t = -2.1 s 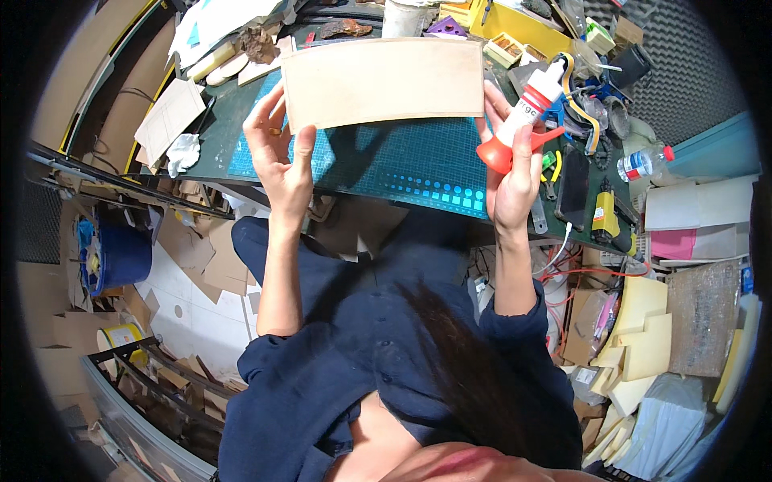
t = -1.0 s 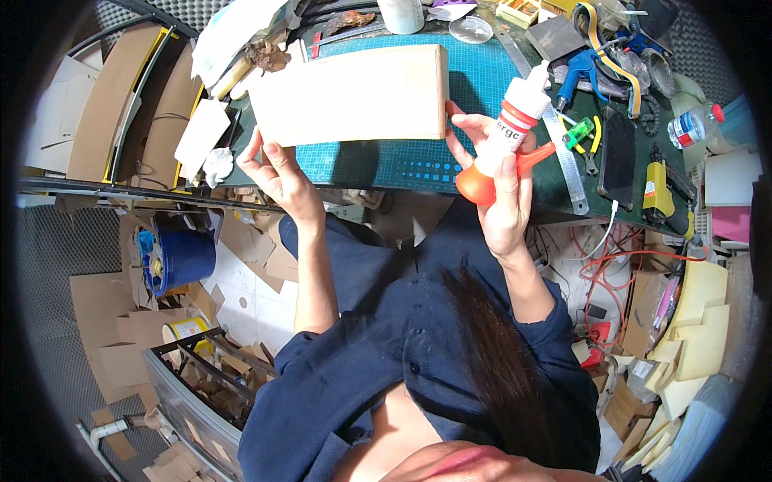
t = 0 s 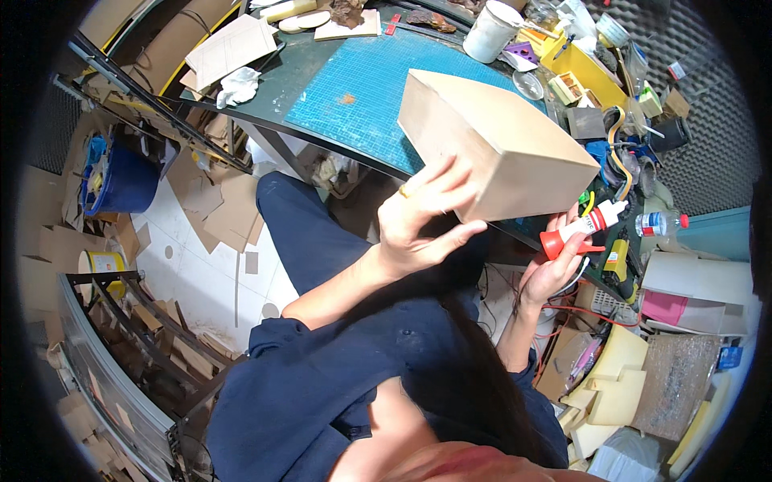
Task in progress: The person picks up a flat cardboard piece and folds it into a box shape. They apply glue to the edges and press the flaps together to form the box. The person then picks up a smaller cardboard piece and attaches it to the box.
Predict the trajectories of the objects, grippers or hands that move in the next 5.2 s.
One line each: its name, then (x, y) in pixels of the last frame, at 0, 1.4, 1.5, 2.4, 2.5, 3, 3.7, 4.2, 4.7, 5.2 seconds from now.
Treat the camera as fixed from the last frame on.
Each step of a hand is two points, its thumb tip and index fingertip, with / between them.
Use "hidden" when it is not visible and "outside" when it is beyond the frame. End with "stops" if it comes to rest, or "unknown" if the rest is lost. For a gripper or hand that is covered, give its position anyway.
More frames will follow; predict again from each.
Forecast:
large tan box: (497, 142) (520, 180) (513, 177) (495, 160) (493, 165) (488, 156) (484, 162) (485, 146) (476, 115) (457, 105)
white and red glue bottle: (581, 228) (585, 225) (571, 225) (579, 296) (577, 298) (597, 251) (464, 262) (409, 247) (559, 224) (568, 206)
left hand: (481, 225)/(473, 185) (525, 224)/(484, 105) (511, 202)/(444, 93) (401, 137)/(382, 103) (410, 142)/(380, 104) (435, 164)/(347, 102) (531, 143)/(528, 92) (469, 199)/(535, 173) (454, 177)/(464, 132) (450, 169)/(455, 135)
right hand: (585, 237)/(586, 212) (571, 237)/(568, 220) (570, 234)/(566, 217) (541, 290)/(565, 256) (543, 296)/(566, 260) (581, 259)/(583, 212) (446, 274)/(468, 242) (397, 266)/(412, 238) (558, 245)/(575, 230) (601, 193)/(595, 173)

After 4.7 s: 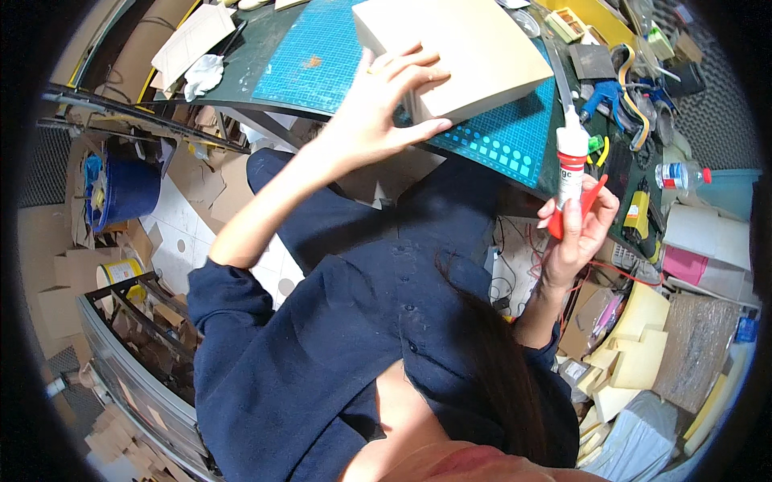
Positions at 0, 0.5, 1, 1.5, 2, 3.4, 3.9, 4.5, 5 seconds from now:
large tan box: (456, 54) (425, 45) (428, 42) (425, 53) (417, 58) (417, 51) (417, 51) (417, 51) (425, 51)
white and red glue bottle: (569, 175) (578, 153) (554, 103) (490, 84) (486, 78) (504, 120) (537, 134) (539, 115) (489, 86)
left hand: (441, 127)/(445, 76) (434, 119)/(434, 80) (438, 123)/(437, 75) (432, 131)/(430, 76) (433, 131)/(426, 77) (505, 155)/(500, 93) (534, 156)/(522, 87) (442, 161)/(376, 107) (438, 137)/(411, 58)
right hand: (570, 199)/(589, 181) (616, 137)/(608, 114) (627, 77)/(586, 58) (547, 24)/(516, 47) (525, 16)/(505, 52) (552, 77)/(527, 62) (653, 169)/(611, 130) (633, 98)/(588, 99) (524, 29)/(509, 60)

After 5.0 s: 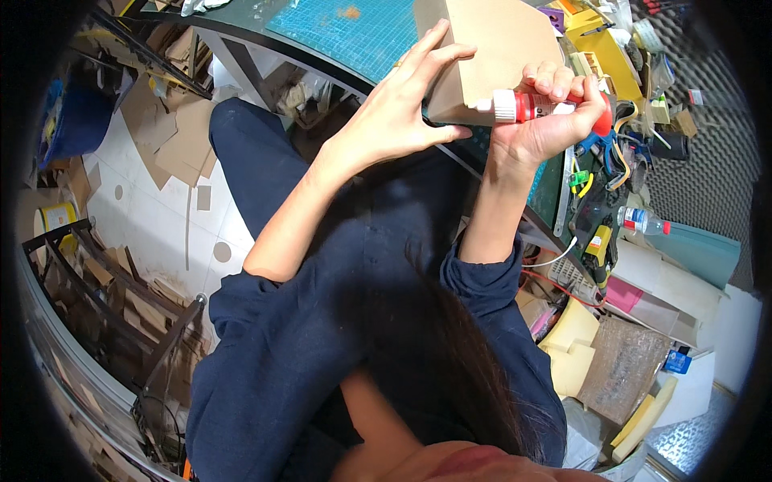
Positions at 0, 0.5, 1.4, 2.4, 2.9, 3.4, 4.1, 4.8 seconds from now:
large tan box: (492, 51) (487, 55) (489, 58) (498, 66) (494, 56) stops
white and red glue bottle: (543, 108) (541, 106) (542, 110) (582, 207) (608, 264) (622, 205) (625, 208) (643, 224)
left hand: (464, 134)/(476, 50) (465, 137)/(471, 50) (463, 134)/(468, 45) (436, 132)/(438, 52) (299, 86)/(298, 89) (193, 48)/(197, 53) outside outside
right hand: (595, 77)/(574, 97) (594, 81)/(575, 98) (597, 87)/(573, 100) (617, 228)/(599, 199) (611, 286)/(611, 265) (618, 197)/(621, 200) (638, 203)/(647, 231) (642, 162)/(663, 159)

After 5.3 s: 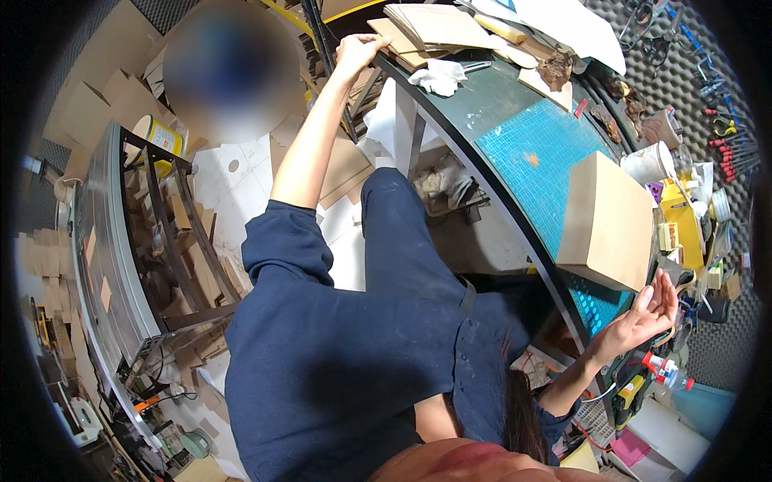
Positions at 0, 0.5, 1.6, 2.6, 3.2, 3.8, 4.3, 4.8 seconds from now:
small tan rectangular board: hidden hidden hidden hidden hidden (454, 240) (580, 326) (573, 317)
stack of flat cardboard sheets: (439, 27) (436, 24) (427, 28) (449, 23) (436, 29) (450, 46) (445, 53) (445, 53)
left hand: (390, 43)/(377, 40) (430, 61)/(444, 28) (415, 42)/(424, 18) (438, 33)/(451, 15) (412, 40)/(425, 21) (416, 68)/(432, 48) (525, 165)/(528, 145) (563, 214)/(563, 206)
right hand: (651, 290)/(669, 287) (550, 234)/(596, 212) (436, 38)/(454, 27) (466, 43)/(493, 36) (428, 48)/(454, 41) (438, 285)/(486, 217) (570, 356)/(595, 310) (564, 336)/(584, 304)

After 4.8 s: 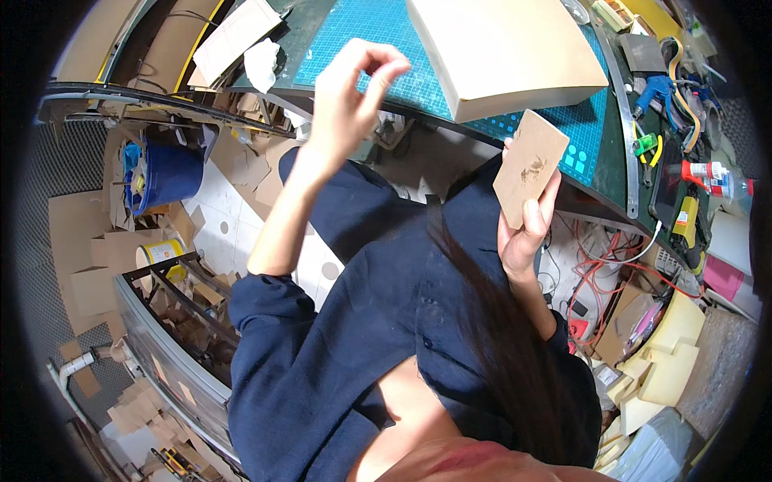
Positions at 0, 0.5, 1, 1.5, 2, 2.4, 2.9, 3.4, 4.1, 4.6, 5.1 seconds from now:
small tan rectangular board: (530, 167) (528, 175) (533, 170) (507, 81) (480, 76) (475, 73) (582, 76) (566, 131) (548, 134) stops
left hand: (401, 68)/(399, 60) (464, 110)/(466, 93) (460, 111)/(459, 89) (478, 119)/(433, 46) (476, 122)/(429, 49) (475, 122)/(430, 51) (471, 126)/(445, 52) (472, 111)/(475, 67) (473, 110)/(475, 66) (477, 117)/(477, 69) (473, 109)/(474, 68)
right hand: (524, 200)/(541, 143) (523, 206)/(538, 152) (509, 199)/(560, 150) (521, 116)/(511, 50) (499, 110)/(480, 48) (497, 102)/(471, 44) (562, 94)/(621, 51) (537, 148)/(601, 122) (515, 155)/(579, 126) (514, 156)/(577, 126) (511, 164)/(573, 124)

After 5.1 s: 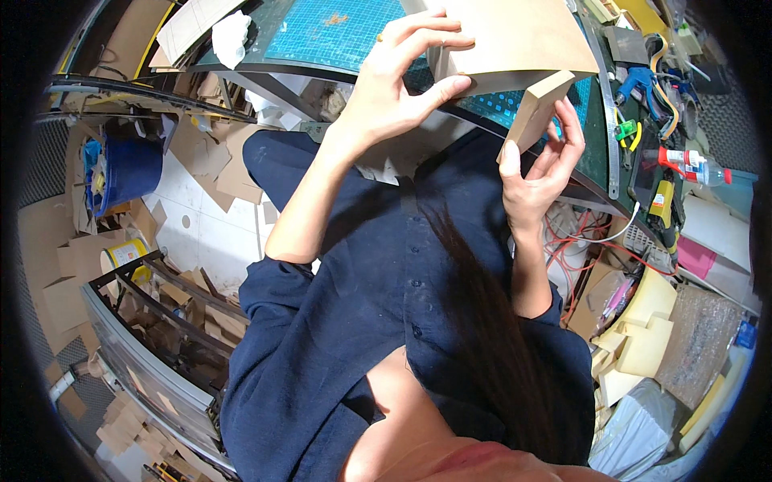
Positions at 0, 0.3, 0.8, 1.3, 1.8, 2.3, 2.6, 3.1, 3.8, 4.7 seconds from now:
large tan box: (507, 31) (504, 30) (503, 27) (502, 34) (505, 76) (508, 78) (510, 80) (513, 83) (508, 82) (496, 75)
small tan rectangular board: (536, 113) (500, 116) (473, 93) (509, 144) (529, 164) (534, 161) (535, 162) (542, 164) (535, 177) (531, 160)
left hand: (463, 86)/(469, 44) (448, 87)/(463, 42) (410, 70)/(462, 42) outside (458, 50)/outside (455, 51)/outside (455, 51)/(391, 2) (459, 53)/(386, 2) (459, 51)/(395, 1) (445, 45)/(385, 5)
right hand: (499, 144)/(565, 106) (473, 139)/(531, 119) (458, 114)/(461, 95) (479, 167)/(549, 134) (513, 175)/(562, 141) (518, 178)/(562, 144) (510, 179)/(566, 151) (508, 183)/(562, 151) (482, 176)/(573, 190) (481, 153)/(553, 174)

